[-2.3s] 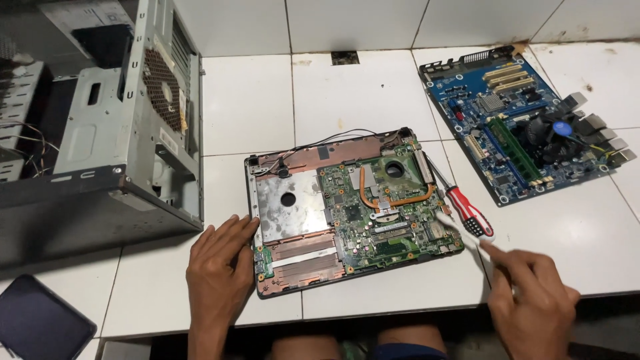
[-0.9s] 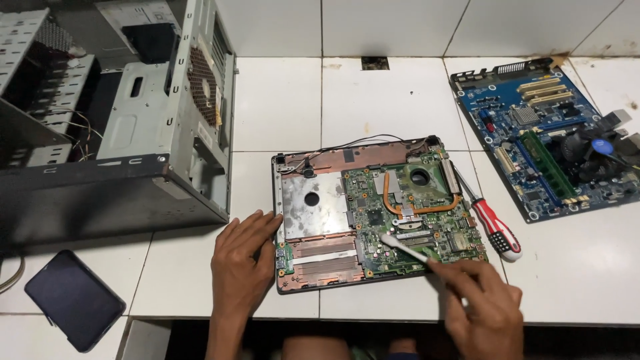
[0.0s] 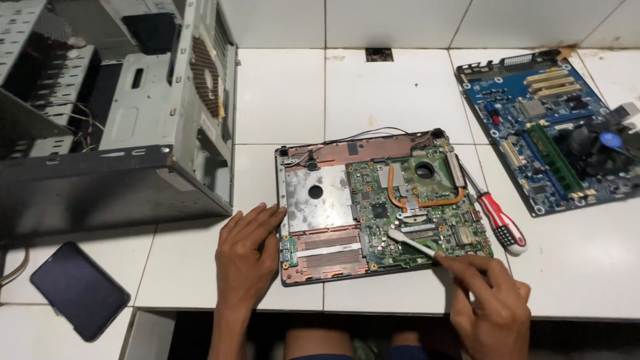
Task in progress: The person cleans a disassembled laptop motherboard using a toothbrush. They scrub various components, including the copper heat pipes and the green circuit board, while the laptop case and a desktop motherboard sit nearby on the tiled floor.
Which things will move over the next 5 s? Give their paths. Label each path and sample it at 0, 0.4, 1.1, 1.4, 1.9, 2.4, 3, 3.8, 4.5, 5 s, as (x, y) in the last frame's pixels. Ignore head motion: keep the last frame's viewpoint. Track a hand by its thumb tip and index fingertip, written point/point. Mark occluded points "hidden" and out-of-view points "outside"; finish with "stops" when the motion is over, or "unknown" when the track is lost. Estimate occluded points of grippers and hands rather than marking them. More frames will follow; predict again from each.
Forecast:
white and purple toothbrush: (429, 252) (423, 237) (431, 274) (428, 262) (430, 243) (478, 237) (443, 243) (484, 247) (518, 254) (461, 264)
right hand: (453, 276)/(440, 254) (446, 272)/(430, 246) (461, 296)/(448, 276) (464, 290)/(441, 268) (452, 266)/(444, 246) (517, 263)/(497, 238) (467, 271)/(460, 248) (525, 276)/(504, 250) (560, 284)/(539, 256) (472, 294)/(466, 275)

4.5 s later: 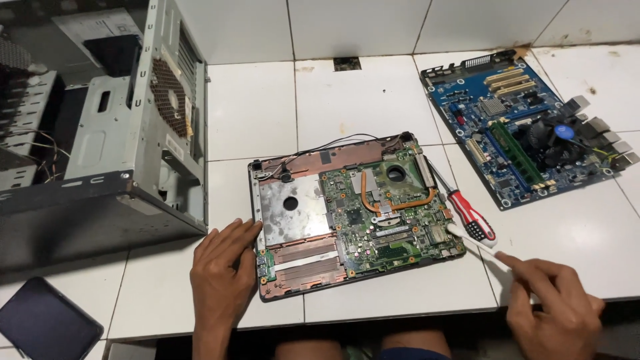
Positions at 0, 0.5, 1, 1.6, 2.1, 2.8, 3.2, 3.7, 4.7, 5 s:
white and purple toothbrush: (488, 250) (433, 265) (443, 272) (461, 250) (478, 239) (458, 234) (419, 250) (392, 206) (334, 218) (338, 258)
right hand: (528, 275)/(506, 250) (446, 294)/(439, 276) (458, 310)/(448, 287) (473, 274)/(468, 256) (506, 268)/(493, 241) (473, 264)/(462, 238) (431, 279)/(423, 253) (401, 233)/(397, 213) (340, 243)/(340, 228) (352, 285)/(346, 262)

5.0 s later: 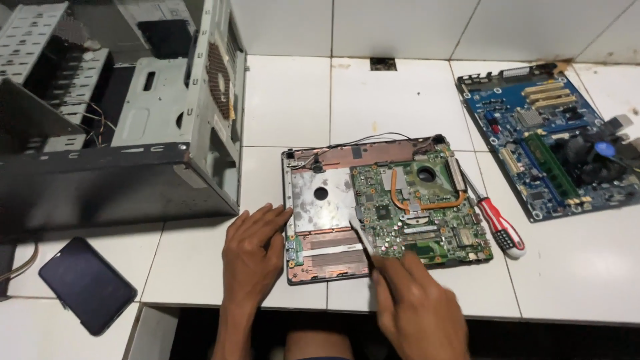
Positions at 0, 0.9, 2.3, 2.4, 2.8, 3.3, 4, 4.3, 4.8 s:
white and purple toothbrush: (368, 248) (406, 227) (397, 180) (399, 180) (404, 184) (383, 196) (396, 236) (418, 236) (414, 246)
right hand: (381, 276)/(376, 253) (417, 256)/(411, 238) (405, 194)/(404, 186) (404, 192)/(406, 182) (411, 199)/(410, 184) (384, 219)/(384, 205) (411, 263)/(405, 238) (435, 268)/(427, 241) (429, 274)/(422, 256)

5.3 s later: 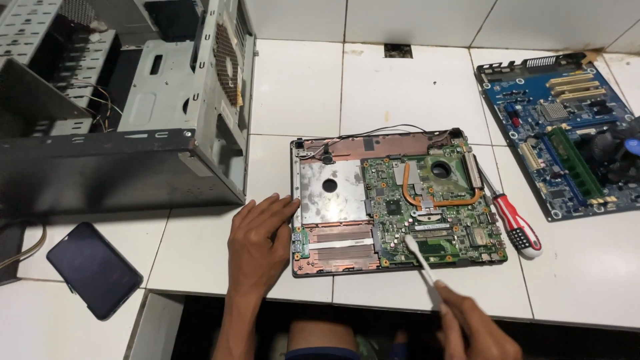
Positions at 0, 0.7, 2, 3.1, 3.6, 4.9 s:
white and purple toothbrush: (429, 275) (472, 276) (477, 254) (461, 224) (438, 220) (475, 256)
left hand: (279, 224)/(297, 202) (279, 224)/(298, 202) (280, 222)/(299, 203) (281, 224)/(298, 205) (280, 226)/(298, 204) outside
right hand: (445, 305)/(434, 284) (486, 305)/(481, 287) (490, 284)/(485, 265) (460, 231)/(484, 228) (433, 232)/(458, 227) (493, 257)/(498, 263)

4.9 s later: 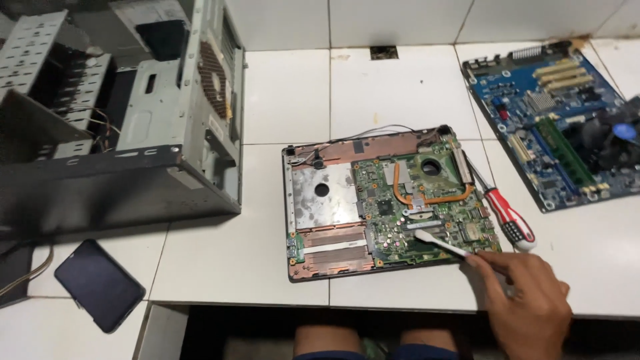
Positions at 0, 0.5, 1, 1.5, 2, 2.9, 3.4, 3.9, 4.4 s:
white and purple toothbrush: (459, 252) (442, 249) (398, 262) (379, 269) (376, 262) (372, 238) (371, 234) (371, 235) (381, 274)
left hand: (571, 349)/(606, 319) (292, 230)/(287, 194) (355, 249)/(347, 213) stops
right hand: (476, 252)/(481, 257) (465, 264)/(459, 249) (402, 294)/(400, 277) (390, 292)/(386, 279) (378, 292)/(383, 269) (379, 268)/(377, 245) (378, 264)/(375, 242) (376, 262)/(374, 240) (388, 304)/(390, 279)

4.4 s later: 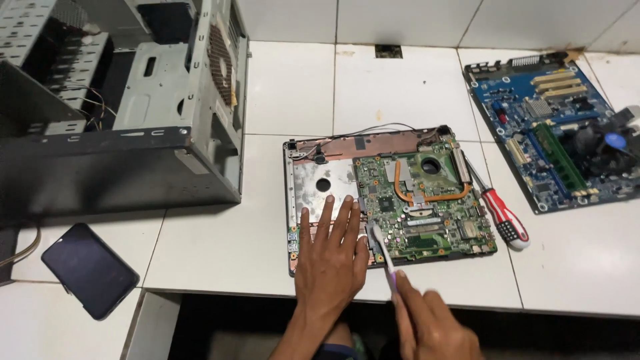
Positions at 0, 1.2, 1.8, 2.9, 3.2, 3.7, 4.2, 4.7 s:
white and purple toothbrush: (389, 264) (400, 263) (407, 276) (411, 242) (405, 264) (415, 283) (422, 264) (426, 250)
right hand: (395, 294)/(398, 269) (412, 296)/(407, 266) (426, 305)/(411, 284) (433, 281)/(417, 245) (427, 301)/(408, 270) (430, 329)/(420, 283) (446, 298)/(428, 267) (450, 282)/(436, 254)

